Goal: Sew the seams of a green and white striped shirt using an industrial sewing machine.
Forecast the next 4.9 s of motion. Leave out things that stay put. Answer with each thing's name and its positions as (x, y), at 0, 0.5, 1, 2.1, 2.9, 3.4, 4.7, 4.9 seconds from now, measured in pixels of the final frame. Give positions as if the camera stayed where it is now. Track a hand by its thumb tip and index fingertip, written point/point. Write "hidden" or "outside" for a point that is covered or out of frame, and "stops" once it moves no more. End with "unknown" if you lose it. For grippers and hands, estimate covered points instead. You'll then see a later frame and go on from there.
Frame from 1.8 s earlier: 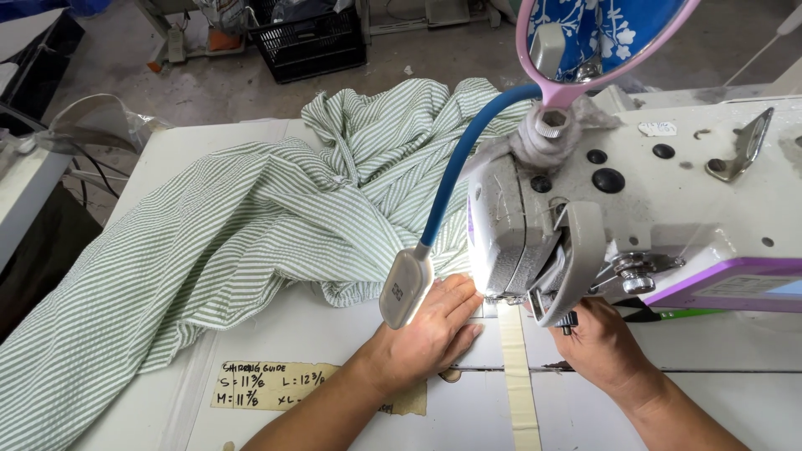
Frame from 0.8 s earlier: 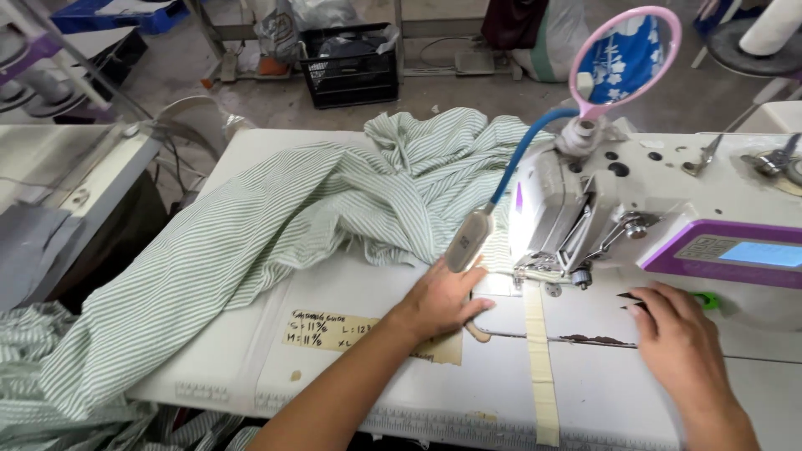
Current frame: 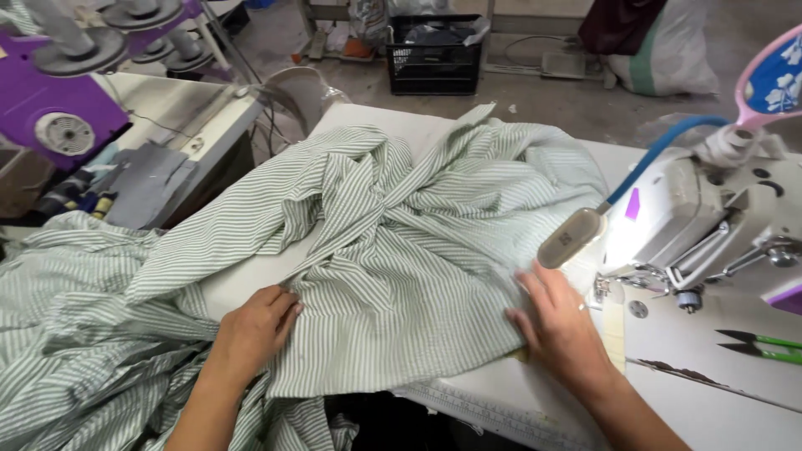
green and white striped shirt: (382, 251) (339, 289) (290, 268) (292, 274) (418, 235) (415, 235) (418, 228) (418, 224)
left hand: (297, 308)/(292, 302) (279, 297)/(285, 284) (310, 236)/(298, 223) (288, 221)/(269, 193) (624, 352)/(615, 336) (623, 353)/(612, 331) (636, 354)/(622, 342) (641, 344)/(627, 335)
right hand: (511, 315)/(522, 278) (452, 299)/(461, 259) (385, 395)/(379, 395) (428, 280)/(424, 287) (632, 352)/(631, 342) (645, 332)/(638, 336) (636, 341)/(630, 335) (629, 350)/(624, 345)

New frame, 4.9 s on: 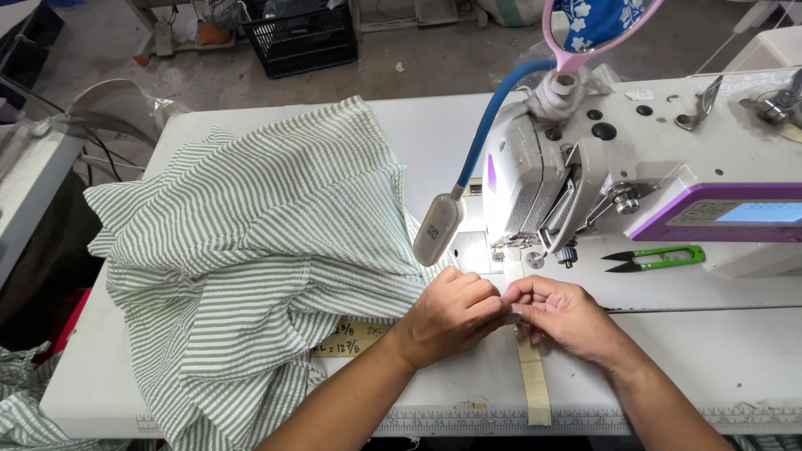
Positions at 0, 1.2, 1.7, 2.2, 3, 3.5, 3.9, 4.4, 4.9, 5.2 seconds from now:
green and white striped shirt: (261, 257) (265, 258) (267, 257) (266, 259) (255, 266) (257, 270) (265, 271) (267, 264) (268, 252) (270, 243)
left hand: (511, 316)/(500, 308) (516, 311)/(502, 304) (516, 309)/(506, 298) (519, 311)/(509, 303) (494, 287)/(484, 289) (490, 282)/(485, 289) (503, 314)/(499, 308) (503, 312)/(492, 304) (487, 308)/(500, 299) (476, 290)/(496, 282)
right hand: (514, 313)/(509, 308) (530, 299)/(521, 303) (526, 308)/(515, 313) (526, 302)/(516, 306) (510, 306)/(504, 300) (507, 309)/(500, 305) (512, 308)/(513, 319) (514, 308)/(515, 321) (506, 282)/(510, 289) (511, 291)/(501, 275)

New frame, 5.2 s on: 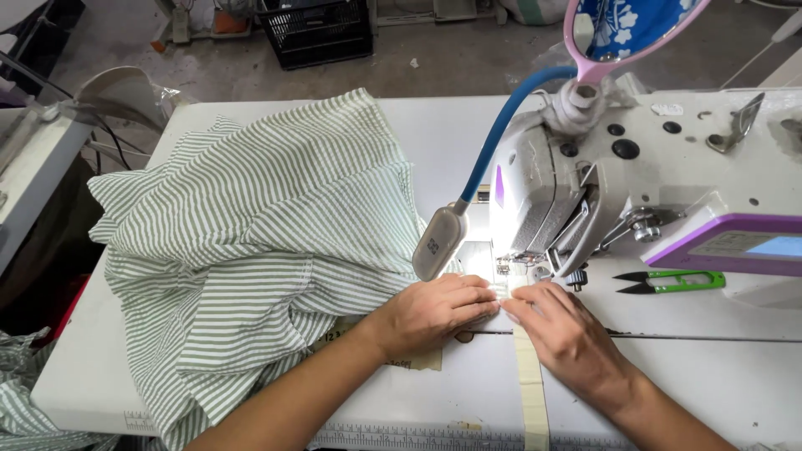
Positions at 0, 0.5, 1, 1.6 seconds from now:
green and white striped shirt: (261, 251) (266, 225) stops
left hand: (477, 311)/(499, 304) (485, 289)/(499, 277) (485, 285)/(497, 275) (482, 276)/(496, 269)
right hand: (514, 313)/(504, 296) (524, 294)/(513, 273) (518, 294)/(510, 273) (549, 280)/(546, 266)

